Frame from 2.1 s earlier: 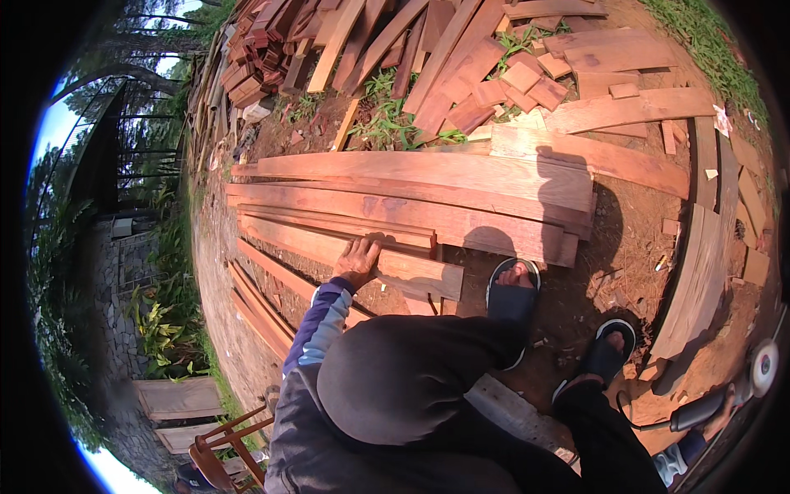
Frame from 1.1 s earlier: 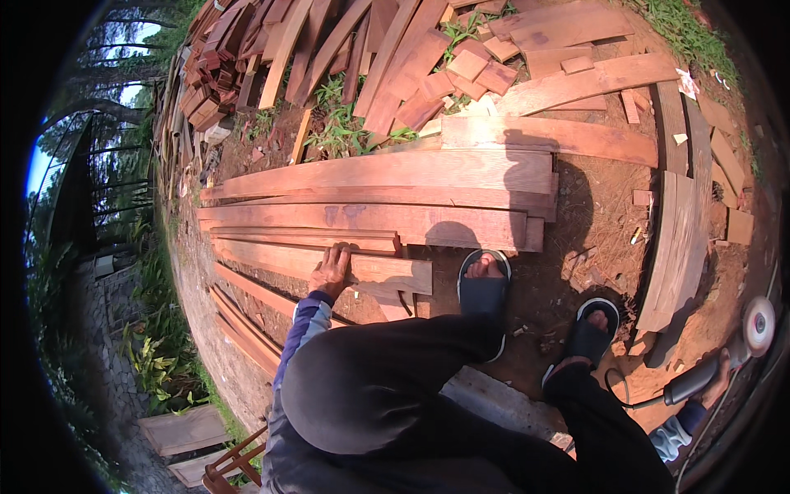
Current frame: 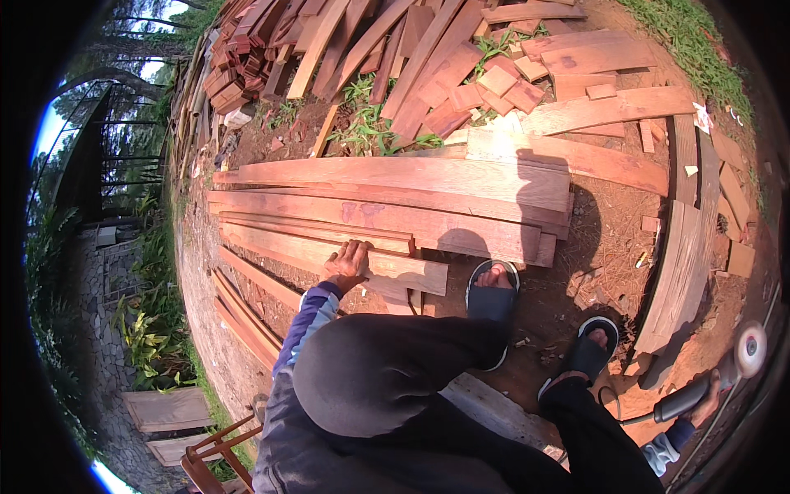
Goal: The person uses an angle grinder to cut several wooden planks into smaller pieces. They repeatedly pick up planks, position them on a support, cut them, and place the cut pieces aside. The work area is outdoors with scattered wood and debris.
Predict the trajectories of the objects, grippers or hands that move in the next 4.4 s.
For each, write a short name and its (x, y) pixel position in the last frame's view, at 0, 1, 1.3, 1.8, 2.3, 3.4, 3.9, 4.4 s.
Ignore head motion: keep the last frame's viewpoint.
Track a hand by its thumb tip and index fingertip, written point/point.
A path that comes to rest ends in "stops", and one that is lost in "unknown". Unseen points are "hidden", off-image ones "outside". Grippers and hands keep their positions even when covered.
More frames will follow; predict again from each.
angle grinder: (716, 380) (712, 393) (707, 398) (704, 405) (706, 394) (708, 373) (702, 360) (699, 352)
long reddish wooden plank: (397, 174) (434, 179) (491, 191) (511, 218) (505, 222) (523, 233) stops
light reddish wooden plank: (328, 258) (450, 278) stops
left hand: (368, 279)/(366, 242) (447, 206)/(448, 163) (512, 223)/(524, 178) (557, 256)/(567, 222) (546, 255)/(560, 224) (595, 267)/(612, 235) stops
right hand: (718, 372)/(711, 371) (713, 389)/(705, 389) (710, 392)/(703, 391) (706, 400)/(699, 401) (708, 389)/(702, 390) (700, 374)/(705, 372) (691, 365)/(704, 354) (685, 363)/(703, 351)

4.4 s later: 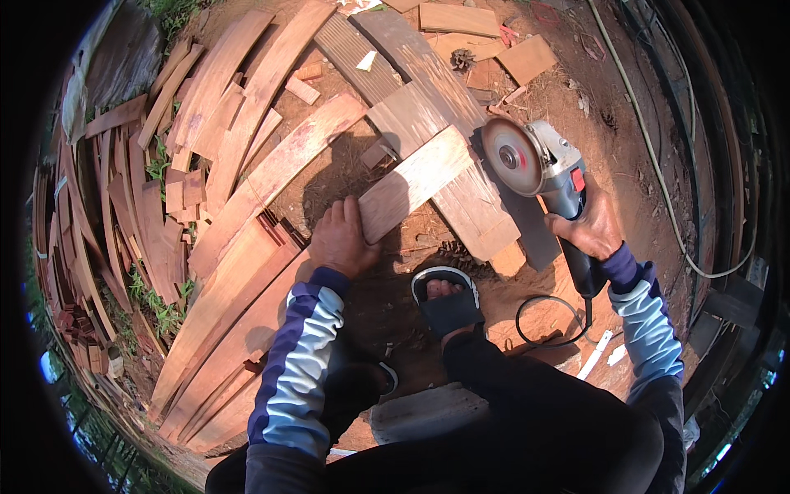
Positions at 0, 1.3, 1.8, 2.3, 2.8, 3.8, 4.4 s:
angle grinder: (559, 191) (540, 186) stops
left hand: (377, 238)/(353, 198) (394, 229)/(358, 195) stops

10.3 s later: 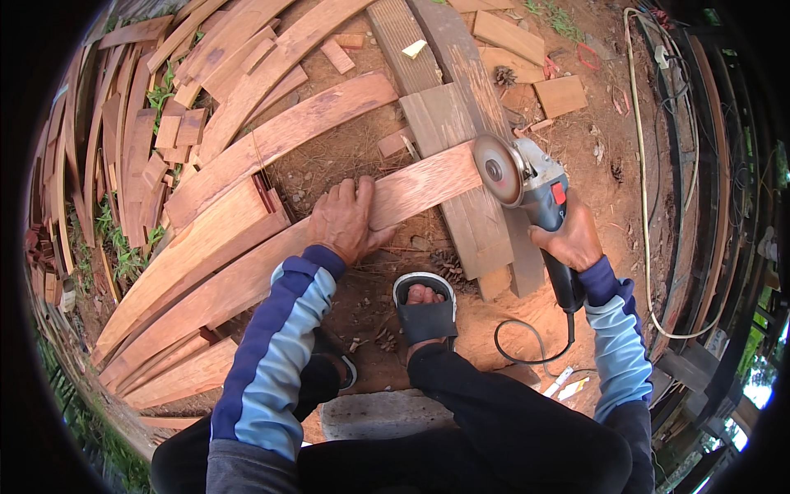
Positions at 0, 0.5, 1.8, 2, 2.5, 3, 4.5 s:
angle grinder: (543, 200) (541, 204) (538, 198) (538, 198) (538, 196) (538, 192) (601, 187)
left hand: (387, 228)/(365, 183) (387, 227)/(365, 184) (387, 227)/(364, 185) (387, 227)/(365, 184) (388, 226)/(365, 183) (389, 227)/(366, 183) (419, 214)/(385, 162)
right hand: (535, 227)/(554, 204) (534, 233)/(552, 208) (530, 227)/(549, 202) (531, 228)/(548, 201) (532, 225)/(549, 201) (532, 220)/(550, 195) (588, 200)/(600, 189)

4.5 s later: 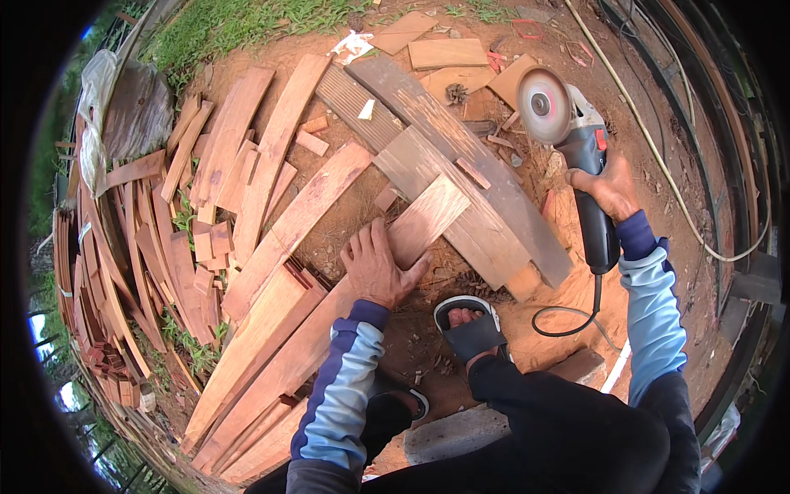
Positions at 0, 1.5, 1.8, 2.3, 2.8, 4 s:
angle grinder: (583, 154) (614, 196) (614, 197) (608, 201) (594, 203) (558, 213)
long reddish wooden plank: (318, 329) (337, 310) (337, 307) (326, 319) (333, 323) (336, 318)
left hand: (429, 250)/(384, 217) (459, 213)/(468, 200) (459, 215)/(466, 203) (416, 254)/(377, 225) (441, 248)/(405, 216) (446, 245)/(407, 215)
right hand: (574, 175)/(584, 157) (604, 201)/(606, 194) (603, 203)/(606, 199) (599, 210)/(605, 202) (586, 219)/(596, 199) (564, 241)/(576, 210)

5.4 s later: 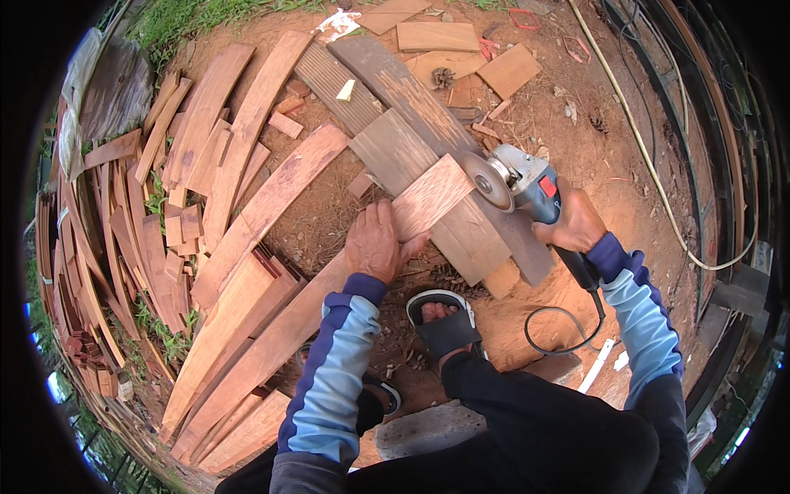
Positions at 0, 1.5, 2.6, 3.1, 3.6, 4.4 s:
angle grinder: (536, 198) (530, 187) (602, 201) (607, 202) (606, 208) (608, 198)
long reddish wooden plank: (306, 309) (303, 311) (337, 281) (324, 291) (265, 354) (199, 418)
left hand: (425, 235)/(387, 210) (426, 235)/(388, 212) (465, 192)/(467, 186) (601, 297)/(576, 277) (380, 269)/(348, 230) (239, 393)/(216, 368)
right hand: (541, 227)/(553, 193) (534, 214)/(547, 184) (593, 205)/(594, 201) (602, 213)/(593, 210) (603, 205)/(592, 206) (595, 169)/(583, 175)

